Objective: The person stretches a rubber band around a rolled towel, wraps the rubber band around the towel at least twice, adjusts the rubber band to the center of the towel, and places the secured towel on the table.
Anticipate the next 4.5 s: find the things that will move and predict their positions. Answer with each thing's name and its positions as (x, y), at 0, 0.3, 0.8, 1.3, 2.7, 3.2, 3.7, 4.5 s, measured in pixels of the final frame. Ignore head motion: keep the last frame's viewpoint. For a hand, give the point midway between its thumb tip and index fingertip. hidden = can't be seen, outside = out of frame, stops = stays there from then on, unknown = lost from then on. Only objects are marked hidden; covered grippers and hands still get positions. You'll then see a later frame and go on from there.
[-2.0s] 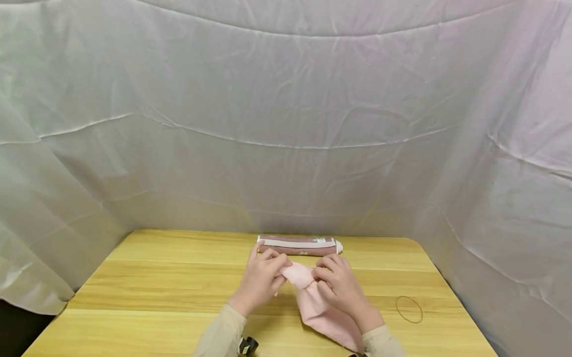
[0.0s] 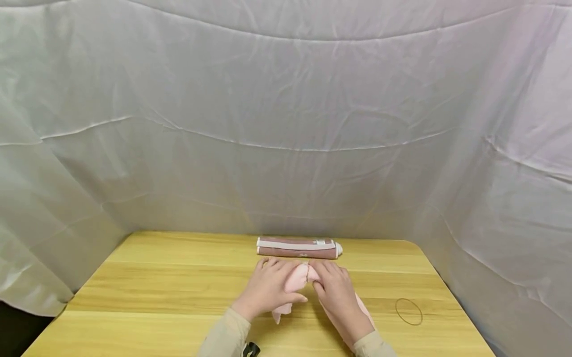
light pink rolled towel: (307, 272) (307, 272) (303, 262) (301, 261) (301, 268) (303, 267) (306, 269) (307, 273)
left hand: (305, 278) (304, 276) (292, 270) (297, 272) (304, 274) (301, 275) (292, 278) (296, 274)
right hand: (314, 272) (313, 272) (306, 273) (304, 278) (309, 275) (314, 280) (329, 270) (317, 271)

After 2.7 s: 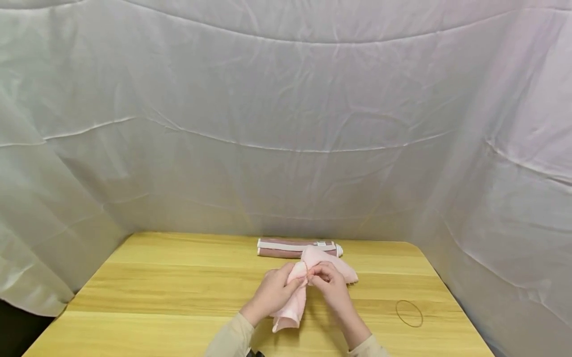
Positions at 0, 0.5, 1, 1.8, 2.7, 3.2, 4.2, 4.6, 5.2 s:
light pink rolled towel: (301, 269) (303, 268) (307, 270) (307, 274) (312, 268) (308, 279) (310, 299) (310, 292) (301, 273)
thin brown rubber band: (306, 269) (308, 270) (316, 269) (312, 274) (310, 267) (303, 274) (307, 287) (313, 287) (300, 271)
left hand: (304, 275) (301, 276) (293, 279) (296, 275) (302, 269) (292, 270) (294, 280) (291, 275) (283, 266)
right hand: (309, 277) (314, 281) (329, 271) (317, 272) (317, 270) (313, 267) (312, 282) (323, 287) (305, 270)

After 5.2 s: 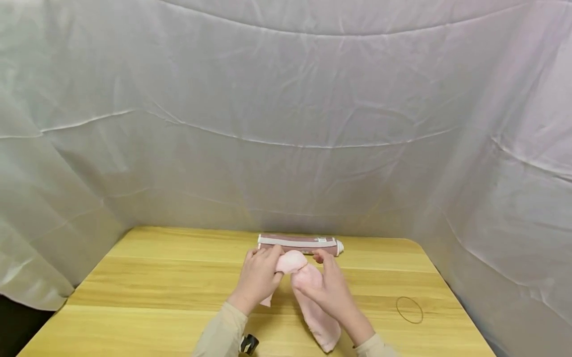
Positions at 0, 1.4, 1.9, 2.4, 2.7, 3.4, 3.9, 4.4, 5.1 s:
light pink rolled towel: (302, 270) (315, 276) (312, 278) (314, 279) (315, 278) (308, 273) (303, 271) (308, 265) (294, 261)
thin brown rubber band: (301, 268) (316, 276) (310, 277) (311, 278) (315, 277) (307, 272) (303, 271) (309, 264) (295, 260)
left hand: (284, 263) (299, 270) (309, 276) (308, 278) (298, 274) (288, 265) (287, 265) (286, 266) (266, 254)
right hand: (306, 267) (325, 281) (318, 282) (321, 281) (326, 281) (322, 269) (314, 272) (334, 263) (334, 262)

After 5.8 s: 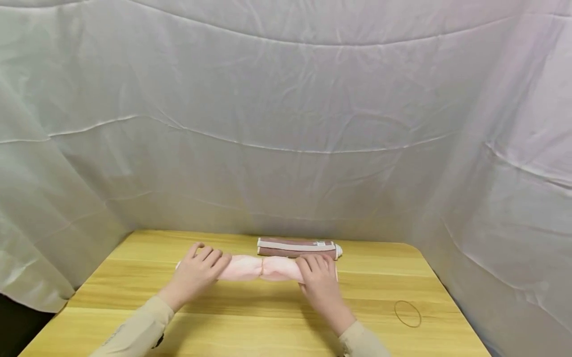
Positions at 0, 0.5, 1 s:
light pink rolled towel: (260, 268) (229, 263) (208, 260)
thin brown rubber band: (262, 267) (229, 263) (208, 260)
left hand: (228, 262) (196, 262) (177, 258)
right hand: (301, 268) (269, 264) (246, 263)

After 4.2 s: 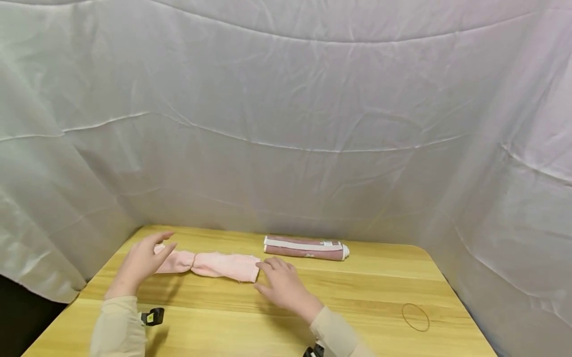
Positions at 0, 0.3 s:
left hand: (177, 237) (193, 233)
right hand: (257, 274) (281, 276)

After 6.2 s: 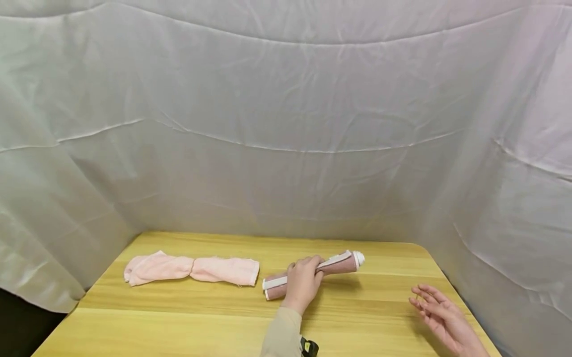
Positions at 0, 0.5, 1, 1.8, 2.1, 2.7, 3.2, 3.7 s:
mauve rolled towel with white trim: (313, 275) (319, 275) (318, 274) (324, 275) (325, 276) (318, 279) (316, 276) (294, 272)
thin brown rubber band: (423, 306) (405, 294) (388, 274) (362, 263) (363, 264) (354, 266) (341, 268) (322, 270)
left hand: (325, 266) (332, 268) (330, 267) (336, 268) (337, 267) (338, 269) (329, 262) (306, 255)
right hand: (424, 293) (412, 285) (389, 266) (355, 262) (354, 263) (345, 268) (340, 267) (333, 296)

